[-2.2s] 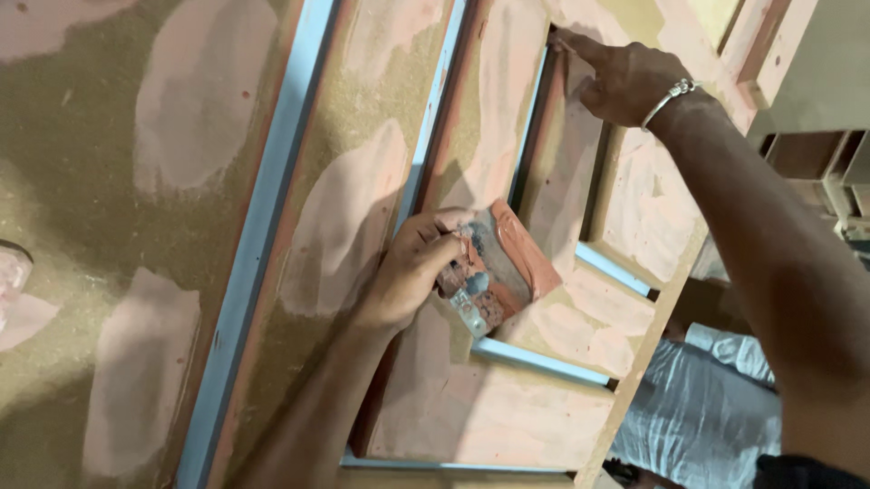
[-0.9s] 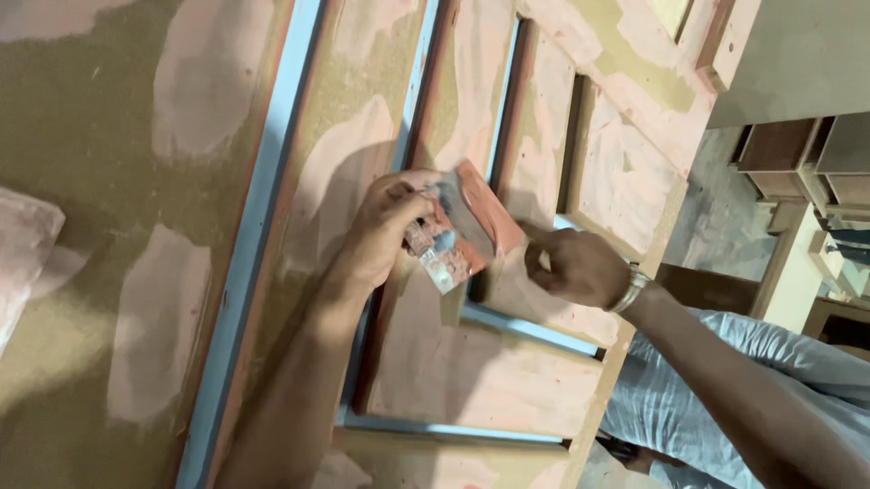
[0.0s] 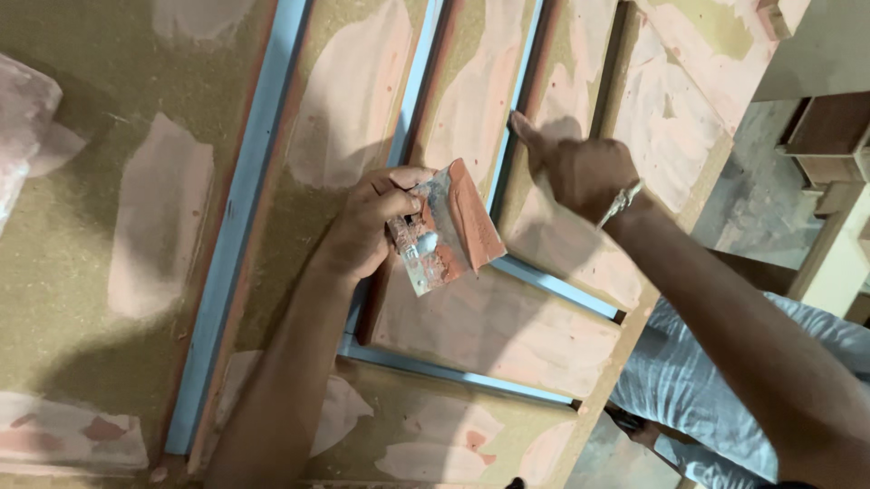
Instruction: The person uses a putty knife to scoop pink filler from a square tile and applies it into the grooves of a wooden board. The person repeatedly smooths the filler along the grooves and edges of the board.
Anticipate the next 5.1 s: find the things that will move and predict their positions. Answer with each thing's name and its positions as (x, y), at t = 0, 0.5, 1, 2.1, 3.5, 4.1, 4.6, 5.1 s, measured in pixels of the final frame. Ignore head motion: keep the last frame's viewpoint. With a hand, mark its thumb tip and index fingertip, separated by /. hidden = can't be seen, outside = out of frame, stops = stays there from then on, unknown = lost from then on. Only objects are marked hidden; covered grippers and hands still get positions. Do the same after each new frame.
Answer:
flat metal putty knife: (446, 227) (439, 221) (445, 215) outside (510, 151) (462, 97) (422, 137) (401, 145)
left hand: (414, 202)/(442, 182) (405, 199)/(433, 178) (412, 191)/(442, 175) outside (510, 128)/(526, 108) (466, 64)/(476, 45) (424, 112)/(427, 96) (405, 115)/(412, 100)
right hand: (547, 157)/(519, 122) (542, 180)/(515, 137) (522, 260)/(513, 237) outside (492, 39)/(520, 9) outside outside outside

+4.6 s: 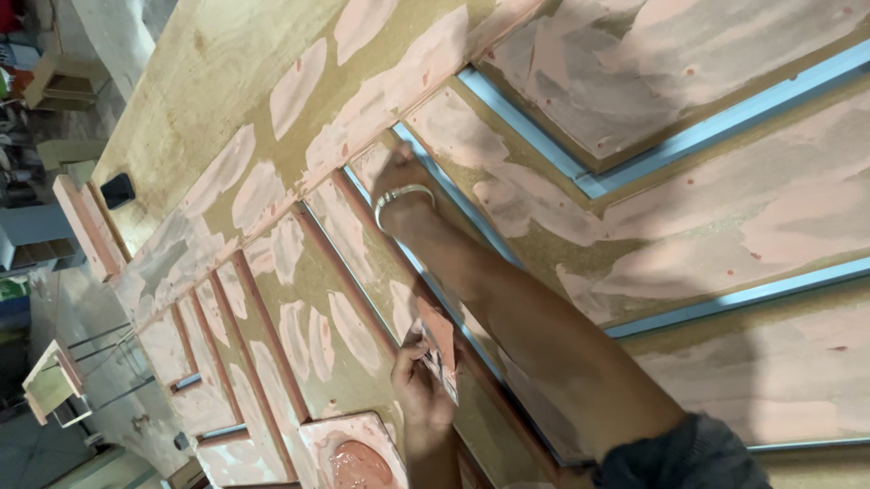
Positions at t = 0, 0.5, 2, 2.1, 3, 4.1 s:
flat metal putty knife: (438, 346) (428, 368) (418, 393) (422, 391) (553, 465) (433, 360)
left hand: (418, 346)/(426, 316) (411, 361)/(420, 331) (405, 397)/(410, 357) (408, 389)/(415, 351) (515, 442)/(526, 407) (418, 360)/(423, 328)
right hand: (391, 182)/(399, 140) (352, 160)/(382, 119) (411, 238)/(417, 204) (470, 271)/(464, 244) outside/(610, 484) (461, 273)/(471, 217)

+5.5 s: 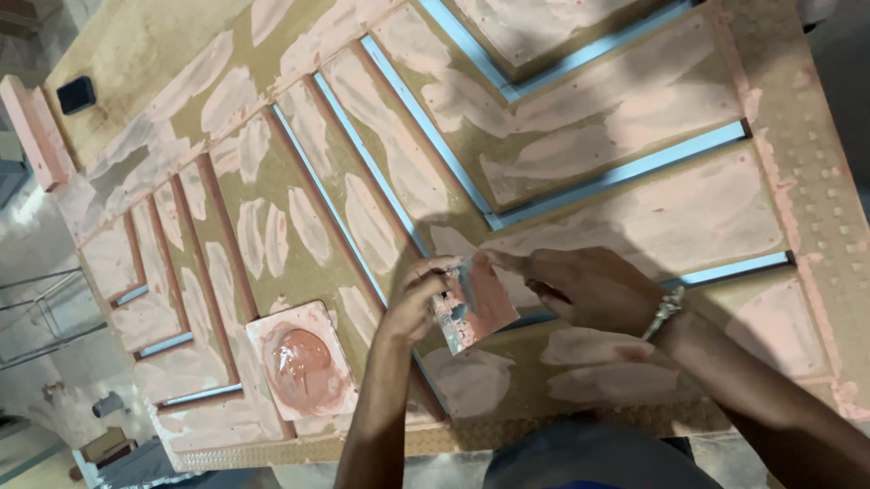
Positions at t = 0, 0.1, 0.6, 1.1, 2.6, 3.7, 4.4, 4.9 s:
flat metal putty knife: (470, 302) (473, 297) (417, 258) (406, 260) (521, 337) (477, 311) (491, 359) (596, 435)
left hand: (445, 283)/(457, 262) (444, 278)/(458, 259) (396, 256)/(407, 238) (385, 256)/(400, 234) (504, 305)/(519, 294) (455, 303)/(469, 284) (475, 337)/(498, 324) (563, 412)/(583, 399)
right hand: (538, 295)/(490, 253) (526, 301)/(480, 274) (443, 202)/(440, 172) (446, 201)/(456, 165) (556, 362)/(508, 301) (521, 246)/(496, 228) (539, 371)/(477, 339) outside

